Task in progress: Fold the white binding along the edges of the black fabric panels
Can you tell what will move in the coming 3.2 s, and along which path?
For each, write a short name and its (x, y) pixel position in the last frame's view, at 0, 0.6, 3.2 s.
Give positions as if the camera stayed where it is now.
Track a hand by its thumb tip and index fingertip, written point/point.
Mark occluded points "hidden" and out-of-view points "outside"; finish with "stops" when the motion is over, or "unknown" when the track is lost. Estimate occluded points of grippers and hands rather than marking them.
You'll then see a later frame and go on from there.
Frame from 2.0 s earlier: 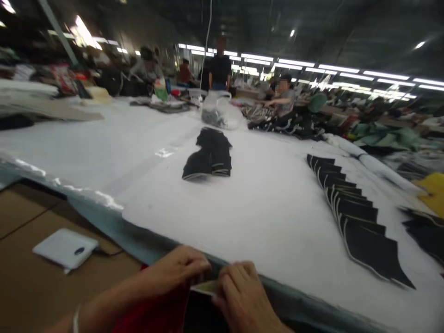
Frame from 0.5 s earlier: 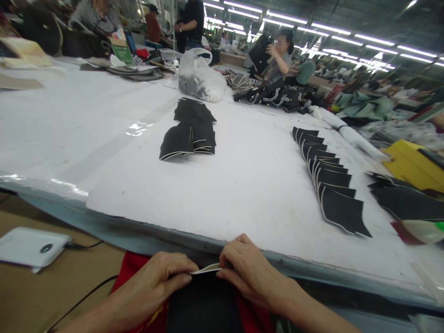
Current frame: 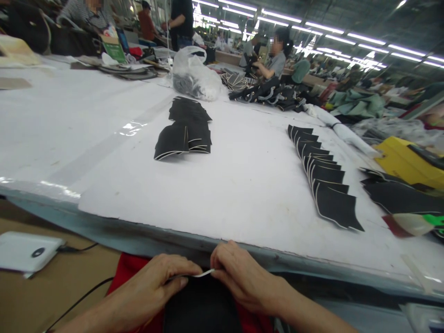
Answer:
left hand: (187, 279)/(204, 275) (202, 278)/(207, 287) unknown

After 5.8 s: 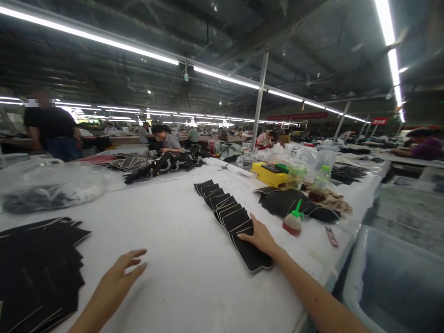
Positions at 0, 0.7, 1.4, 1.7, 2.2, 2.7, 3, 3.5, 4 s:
fanned stack of black fabric panels: (232, 220) (228, 214) (229, 222) (195, 252) (202, 267) stops
black fabric panel with white edge: (255, 253) (243, 238) (246, 245) (219, 283) (239, 308) hidden hidden hidden hidden
right hand: (239, 234)/(251, 214) (235, 224)/(244, 207) (235, 226)/(241, 211) (209, 259)/(212, 234) (235, 261)/(236, 248) unknown

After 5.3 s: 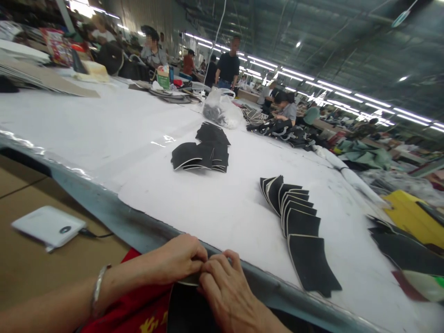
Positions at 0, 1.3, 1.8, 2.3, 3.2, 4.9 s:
black fabric panel with white edge: (191, 309) (184, 314) (186, 315) (191, 319) (190, 319) (185, 152)
black fabric panel with white edge: (312, 264) (312, 264) (312, 264) (312, 264) (312, 264) (284, 253)
left hand: (201, 267)/(195, 276) (189, 286)/(176, 297) (199, 276)/(188, 295) (200, 280)/(203, 294) (206, 282)/(196, 298) (246, 217)/(235, 226)
right hand: (206, 282)/(202, 288) (204, 281)/(200, 289) (204, 282)/(203, 285) (208, 297)/(208, 290) (217, 295)/(218, 299) (267, 255)/(260, 254)

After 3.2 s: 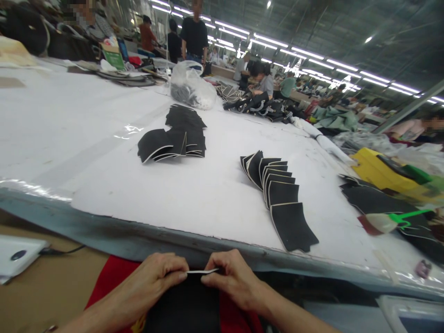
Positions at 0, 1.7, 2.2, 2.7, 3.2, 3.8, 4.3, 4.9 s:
black fabric panel with white edge: (186, 303) (149, 142) stops
black fabric panel with white edge: (293, 227) (270, 223) (216, 233) (200, 258) (183, 275) (169, 279) (172, 289) (168, 300)
left hand: (189, 271)/(181, 288) (221, 199)/(215, 209) (200, 226)/(195, 231) (192, 226)/(191, 229) (187, 239)/(184, 244) (173, 234)/(173, 238) (184, 245)/(172, 262) (177, 277)/(176, 280)
right hand: (203, 279)/(205, 282) (250, 229)/(244, 230) (196, 263)/(192, 229) (200, 243)/(191, 229) (183, 255)/(192, 246) (179, 265)/(191, 265) (191, 256)/(190, 263) (185, 271)/(189, 270)

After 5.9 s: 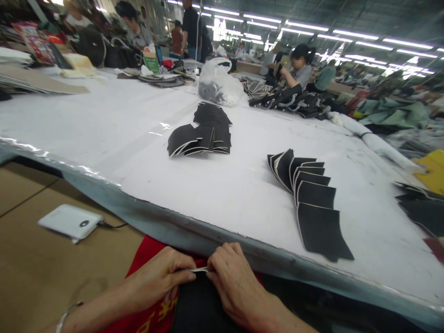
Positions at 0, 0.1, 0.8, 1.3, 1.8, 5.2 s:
black fabric panel with white edge: (323, 232) (323, 232) (323, 232) (323, 232) (323, 232) (315, 239)
left hand: (199, 275)/(184, 290) (199, 275)/(182, 292) (207, 272)/(200, 287) (212, 274)/(212, 288) (215, 273)/(209, 289) unknown
right hand: (211, 271)/(209, 277) (211, 271)/(210, 277) (211, 274)/(211, 273) (220, 288)/(218, 271) (216, 283)/(222, 278) (338, 219)/(341, 217)

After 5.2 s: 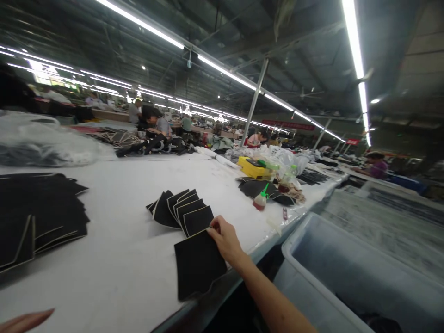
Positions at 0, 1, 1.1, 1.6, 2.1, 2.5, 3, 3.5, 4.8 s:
black fabric panel with white edge: (198, 264) hidden hidden outside outside outside outside outside outside

